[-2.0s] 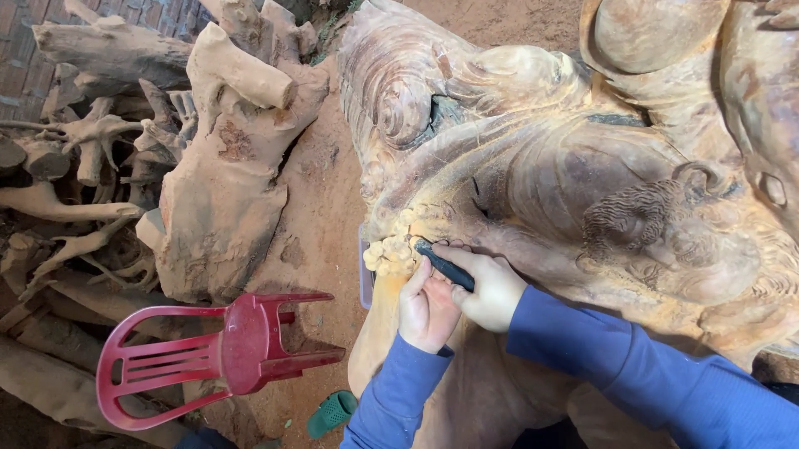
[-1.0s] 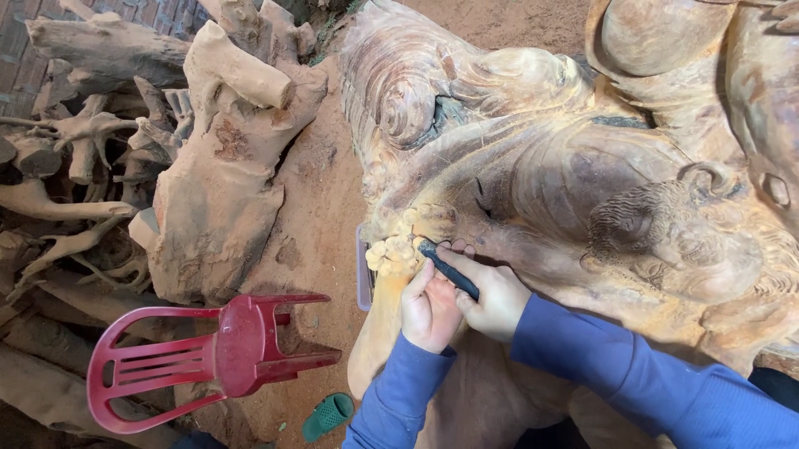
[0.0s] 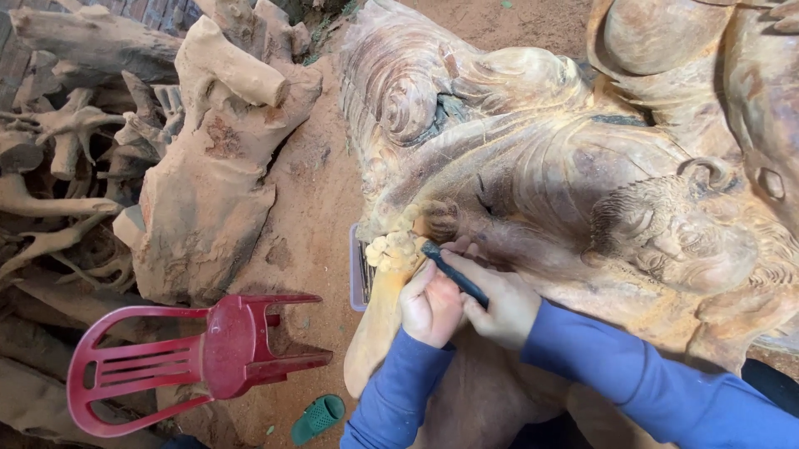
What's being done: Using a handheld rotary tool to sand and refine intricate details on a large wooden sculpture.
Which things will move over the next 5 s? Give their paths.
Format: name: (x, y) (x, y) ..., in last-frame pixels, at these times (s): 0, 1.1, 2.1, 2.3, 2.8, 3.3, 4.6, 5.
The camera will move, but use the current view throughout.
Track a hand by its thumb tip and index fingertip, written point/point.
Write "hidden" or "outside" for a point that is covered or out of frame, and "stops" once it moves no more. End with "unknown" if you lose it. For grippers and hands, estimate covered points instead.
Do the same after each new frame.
black handheld rotary tool: (459, 277) (455, 241) (450, 243) (452, 243) (448, 250) stops
left hand: (433, 253)/(447, 241) (443, 239)/(454, 224) (437, 241)/(454, 224) (437, 242)/(455, 228) (429, 243)/(451, 226) (430, 245)/(448, 229) (427, 247)/(441, 234) (427, 246)/(441, 235)
right hand: (456, 297)/(435, 250) (443, 261)/(408, 246) (438, 260)/(426, 254) (442, 258)/(433, 255) (443, 264)/(430, 256) (444, 261)/(427, 252) (452, 260)/(424, 247) (447, 261)/(419, 249)

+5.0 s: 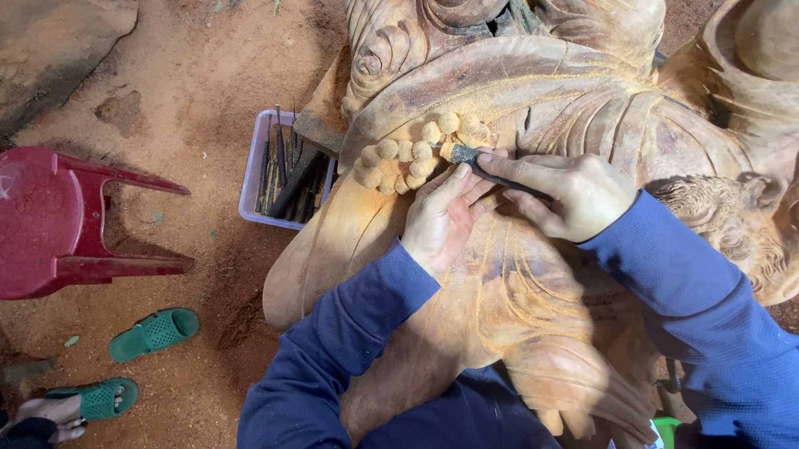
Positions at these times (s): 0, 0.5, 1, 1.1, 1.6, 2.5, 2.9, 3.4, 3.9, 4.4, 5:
right hand: (506, 188)/(476, 163) (507, 189)/(482, 166) (504, 191)/(482, 167) (502, 191)/(481, 166) (493, 189)/(470, 172) (496, 196)/(471, 167) (502, 195)/(471, 165) (503, 195)/(471, 164) (498, 195)/(468, 164) (500, 194)/(470, 162) (517, 209)/(481, 163)

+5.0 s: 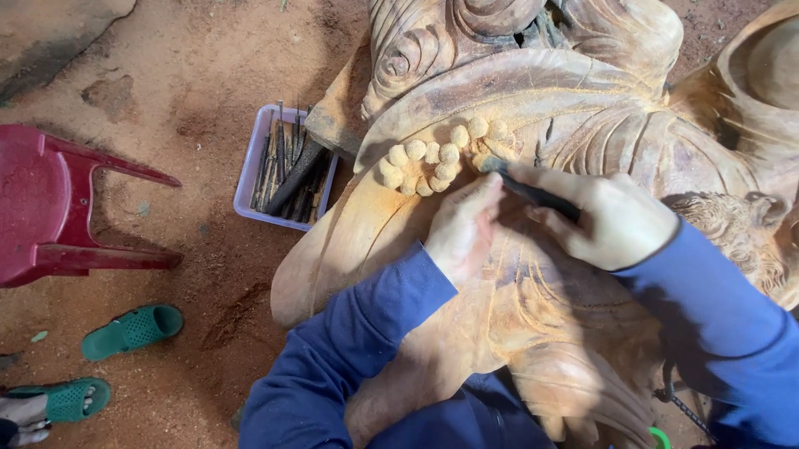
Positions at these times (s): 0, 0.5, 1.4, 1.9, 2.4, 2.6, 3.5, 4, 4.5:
black handheld rotary tool: (534, 192) (553, 162) (542, 154) (539, 157) (536, 158) (532, 160) (489, 221) stops
left hand: (498, 182)/(513, 176) (511, 165)/(528, 162) (502, 161)/(520, 156) (502, 163)/(514, 162) (500, 162)/(509, 164) (499, 161)/(510, 165) (476, 183)/(499, 181) (471, 180)/(493, 175) (470, 185)/(495, 176)
right hand: (544, 216)/(511, 169) (581, 177)/(533, 148) (561, 166)/(521, 141) (568, 166)/(519, 141) (562, 173)/(515, 143) (542, 180)/(508, 142) (480, 241)/(497, 182) (482, 238)/(502, 180) (484, 249)/(507, 188)

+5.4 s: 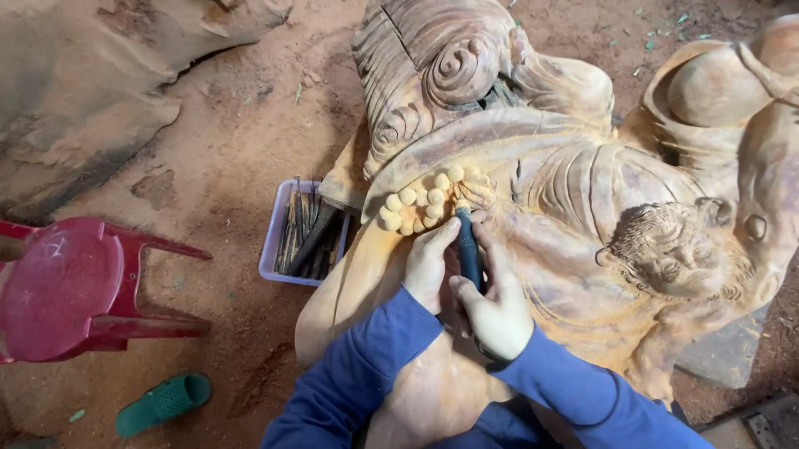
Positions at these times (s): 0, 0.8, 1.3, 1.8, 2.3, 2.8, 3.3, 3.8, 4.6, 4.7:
black handheld rotary tool: (468, 251) (458, 239) (457, 241) (481, 239) (479, 236) (479, 236) (479, 237) (478, 238) (474, 241) (469, 240)
left hand: (467, 207)/(469, 226) (451, 200)/(465, 207) (456, 195)/(470, 204) (473, 212)/(475, 206) (465, 210)/(474, 207) (463, 209)/(474, 209) (459, 212)/(470, 212) (461, 211)/(472, 211) (466, 208)/(490, 211) (462, 206)/(489, 211)
right hand: (465, 278)/(478, 229) (444, 265)/(470, 213) (447, 264)/(472, 210) (478, 264)/(484, 213) (477, 257)/(477, 205) (479, 259)/(479, 206) (477, 260)/(479, 206) (475, 260)/(479, 207) (463, 262)/(478, 214) (459, 259)/(475, 209)

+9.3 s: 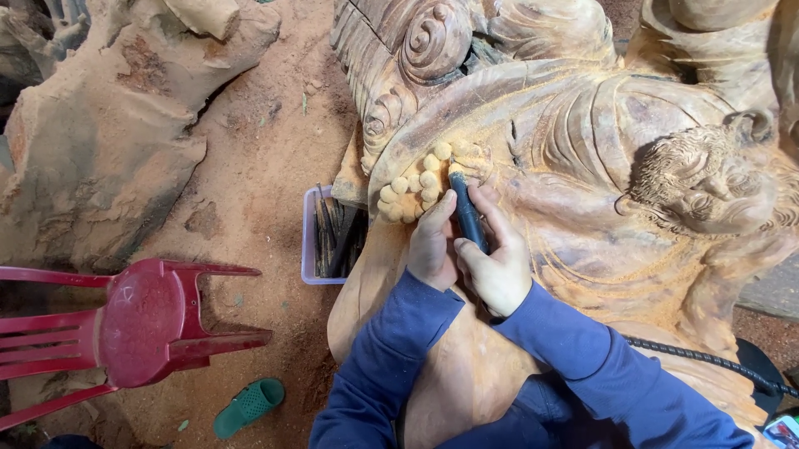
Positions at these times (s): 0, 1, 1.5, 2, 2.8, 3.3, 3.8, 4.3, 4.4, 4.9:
left hand: (458, 188)/(474, 183) (446, 179)/(471, 191) (453, 177)/(473, 193) (454, 175)/(476, 188) (452, 173)/(475, 190) (450, 173)/(476, 187) (457, 172)/(477, 189) stops
right hand: (465, 239)/(475, 183) (451, 235)/(470, 182) (448, 235)/(468, 179) (450, 240)/(469, 185) (449, 238)/(469, 186) (454, 231)/(472, 179) stops

